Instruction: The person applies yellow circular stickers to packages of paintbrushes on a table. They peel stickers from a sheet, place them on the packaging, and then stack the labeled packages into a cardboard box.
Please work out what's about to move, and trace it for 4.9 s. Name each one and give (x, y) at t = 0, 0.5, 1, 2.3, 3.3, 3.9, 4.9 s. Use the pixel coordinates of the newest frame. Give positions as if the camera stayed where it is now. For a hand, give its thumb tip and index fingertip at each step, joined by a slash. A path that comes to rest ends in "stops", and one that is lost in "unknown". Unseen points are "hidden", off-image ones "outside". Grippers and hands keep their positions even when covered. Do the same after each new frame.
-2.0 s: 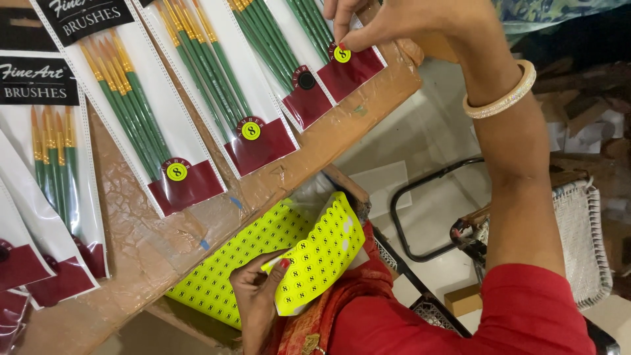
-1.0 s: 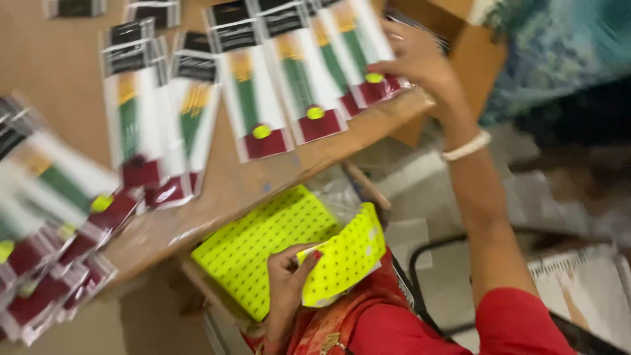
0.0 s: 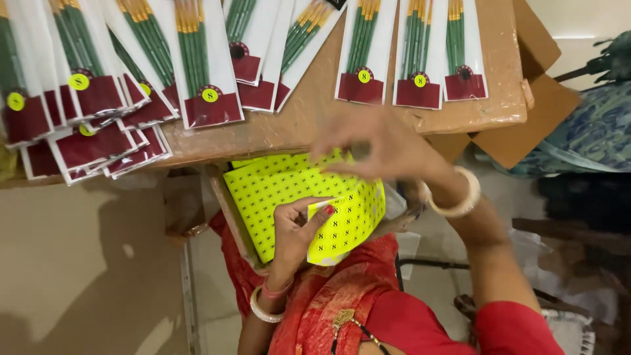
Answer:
yellow sticker sheet: (347, 215) (347, 229) (354, 219) (352, 217) (331, 205) (343, 205) (331, 208)
packet of green paintbrushes: (367, 41) (367, 41) (367, 41) (367, 41) (367, 41) (385, 9) (388, 65)
packet of green paintbrushes: (461, 41) (461, 41) (461, 41) (461, 41) (453, 44) (471, 53) (471, 53)
packet of green paintbrushes: (246, 35) (246, 35) (246, 35) (246, 35) (246, 35) (246, 35) outside
left hand: (330, 211)/(333, 203) (336, 210)/(339, 203) (329, 213)/(328, 202) (331, 211)/(330, 201) (314, 192)/(311, 180) (321, 201)/(323, 193) (312, 198)/(316, 191)
right hand: (323, 161)/(314, 149) (352, 210)/(350, 205) (481, 70)/(478, 65) (474, 83)/(475, 75) (432, 82)/(454, 44) (355, 42)/(348, 17) (237, 20)/(236, 11)

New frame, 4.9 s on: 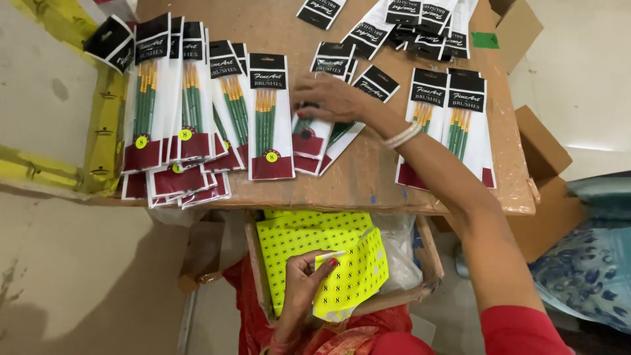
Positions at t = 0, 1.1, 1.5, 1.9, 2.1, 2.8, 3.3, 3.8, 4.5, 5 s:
yellow sticker sheet: (351, 274) (364, 283) (363, 281) (382, 272) (387, 274) (377, 282) (386, 277) (392, 275) stops
packet of green paintbrushes: (320, 104) (365, 158) stops
left hand: (334, 262)/(339, 257) (351, 265)/(355, 261) (352, 269)/(355, 264) (357, 259)/(350, 231) (371, 274)/(368, 257) (369, 274)/(371, 267) (367, 274)/(368, 267) stops
right hand: (297, 113)/(297, 107) (377, 257)/(375, 250) (384, 264)/(372, 236) (398, 270)/(391, 257) (396, 274)/(391, 260) (385, 263)/(385, 257) (399, 246)/(397, 241) (377, 173)/(374, 166) (372, 178)/(371, 171) (376, 177)/(376, 173)

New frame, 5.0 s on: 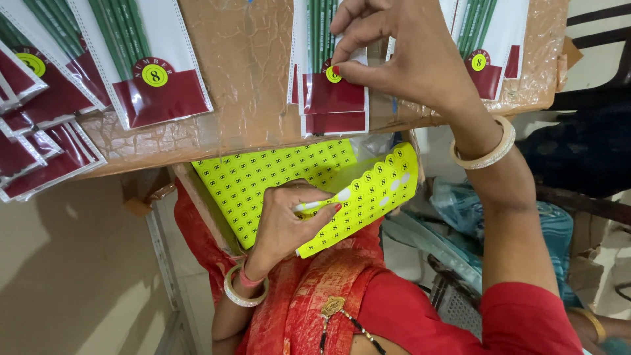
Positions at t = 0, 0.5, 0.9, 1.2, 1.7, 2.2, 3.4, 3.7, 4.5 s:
yellow sticker sheet: (363, 200) (364, 201) (356, 201) (351, 196) (351, 196) (359, 196) (347, 224) (343, 215) (344, 196)
packet of green paintbrushes: (330, 49) (327, 43) (315, 3) outside outside (470, 9) stops
left hand: (333, 206)/(333, 198) (333, 208)/(333, 199) (325, 207)/(323, 197) (318, 201)/(314, 191) (316, 198)/(314, 190) (319, 202)/(317, 192) (345, 201)/(343, 192) (338, 198)/(336, 188) (333, 197)/(333, 189)
right hand: (346, 68)/(347, 61) (332, 55)/(347, 25) outside (319, 7)/outside outside (390, 132)/(369, 99) (367, 200)/(363, 193) (370, 204)/(369, 197) (333, 75)/(328, 63)

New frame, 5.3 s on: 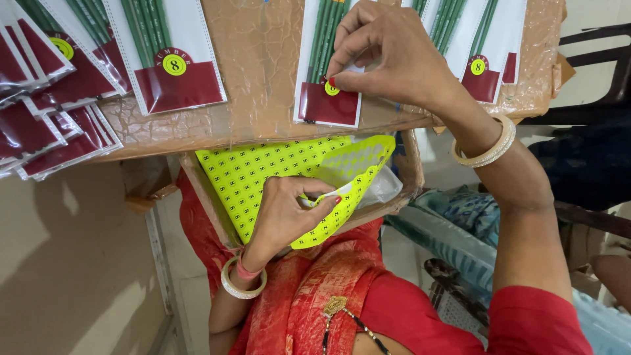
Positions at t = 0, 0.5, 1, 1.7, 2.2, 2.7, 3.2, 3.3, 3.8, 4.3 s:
yellow sticker sheet: (345, 195) (347, 197) (348, 199) (342, 201) (338, 202) (328, 210) (330, 213) (332, 210) (343, 202) (343, 195)
packet of green paintbrushes: (330, 57) (330, 57) (330, 57) (341, 6) outside (215, 17) stops
left hand: (334, 197)/(335, 190) (334, 199)/(334, 192) (334, 202)/(334, 194) (325, 202)/(324, 194) (321, 199)/(321, 192) (315, 204)/(314, 192) (318, 203)/(318, 193) (318, 202)/(318, 193) (321, 203)/(321, 195) (322, 198)/(323, 193)
right hand: (338, 82)/(333, 73) (335, 77)/(335, 69) (335, 59)/(344, 8) (347, 27)/(313, 7) outside (343, 191)/(330, 171) (352, 189)/(348, 180) (355, 190)/(353, 182) (363, 94)/(358, 90) (341, 54)/(339, 41)

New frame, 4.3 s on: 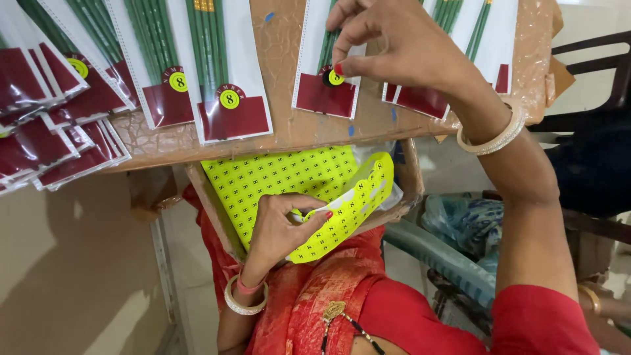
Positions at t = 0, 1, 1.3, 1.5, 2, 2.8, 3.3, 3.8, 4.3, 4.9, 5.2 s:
yellow sticker sheet: (345, 209) (341, 208) (340, 209) (340, 209) (343, 204) (442, 163) (534, 156) (557, 161) (526, 167) (534, 148) (560, 112)
packet of green paintbrushes: (485, 41) (485, 41) (485, 41) (485, 41) (485, 41) (485, 41) (485, 41) (485, 41) (485, 41) outside outside
packet of green paintbrushes: (508, 47) (508, 47) (508, 47) (508, 47) (508, 47) (508, 47) (508, 47) (508, 47) (508, 47) outside outside
packet of green paintbrushes: (329, 54) (329, 54) (329, 54) (329, 54) (329, 54) outside outside (427, 6) outside (332, 9) (332, 9)
left hand: (325, 212)/(326, 207) (321, 209)/(321, 203) (319, 210)/(319, 204) (319, 211)/(319, 204) (324, 211)/(322, 203) (348, 47)/outside (387, 5)/outside (485, 22)/outside (422, 8)/outside (458, 41)/outside (408, 14)/(401, 4)
right hand: (344, 75)/(342, 62) (341, 78)/(345, 75) (341, 77)/(343, 74) (340, 78)/(342, 72) (323, 64)/(329, 9) (485, 201)/(489, 187) (563, 195)/(575, 175) (576, 202)/(595, 186) (549, 205)/(565, 189) (563, 195)/(580, 173) (602, 152)/(610, 121)

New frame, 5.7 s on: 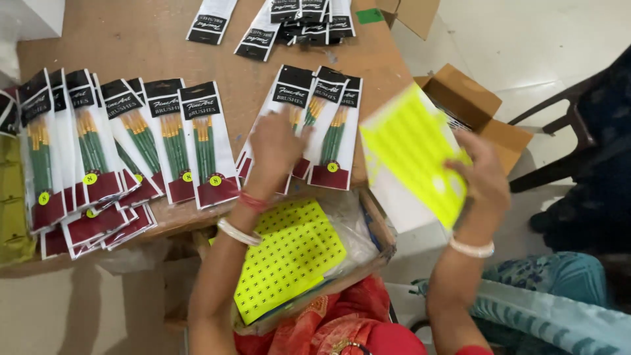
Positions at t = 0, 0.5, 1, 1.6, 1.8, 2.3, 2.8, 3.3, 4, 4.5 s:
yellow sticker sheet: (416, 158) (328, 262) (305, 238) stops
packet of green paintbrushes: (209, 145) (218, 140) (203, 151) (203, 151) (172, 147) hidden hidden hidden (252, 118) (252, 118)
packet of green paintbrushes: (281, 123) (298, 129) (289, 129) (279, 118) (226, 120) (194, 127) (199, 121) (195, 113) (293, 96) (303, 72)
pile of paintbrush packets: (97, 163) (97, 163) (97, 163) (97, 163) (97, 163) (120, 157) (125, 145) (148, 134) (164, 140) (151, 132)
packet of green paintbrushes: (41, 150) (41, 150) (41, 150) (41, 150) (41, 150) (63, 147) (76, 133) (106, 117) (77, 122) (55, 126)
left hand: (314, 133)/(287, 117) (275, 120)/(264, 123) (301, 125)/(267, 119) (264, 110)/(253, 100) (162, 104)/(126, 91) (71, 139)/(58, 155) (65, 115)/(85, 118) (124, 129)/(130, 125) (100, 127)/(109, 133) (72, 137)/(70, 125)
right hand: (442, 168)/(445, 140) (339, 248)/(328, 229) (359, 148)/(367, 140) (272, 127)/(281, 89) (225, 125)/(229, 93) (195, 125)/(224, 84) (189, 115)/(199, 107) (179, 122)/(187, 99) (281, 111)/(306, 58) (295, 96)/(294, 81)

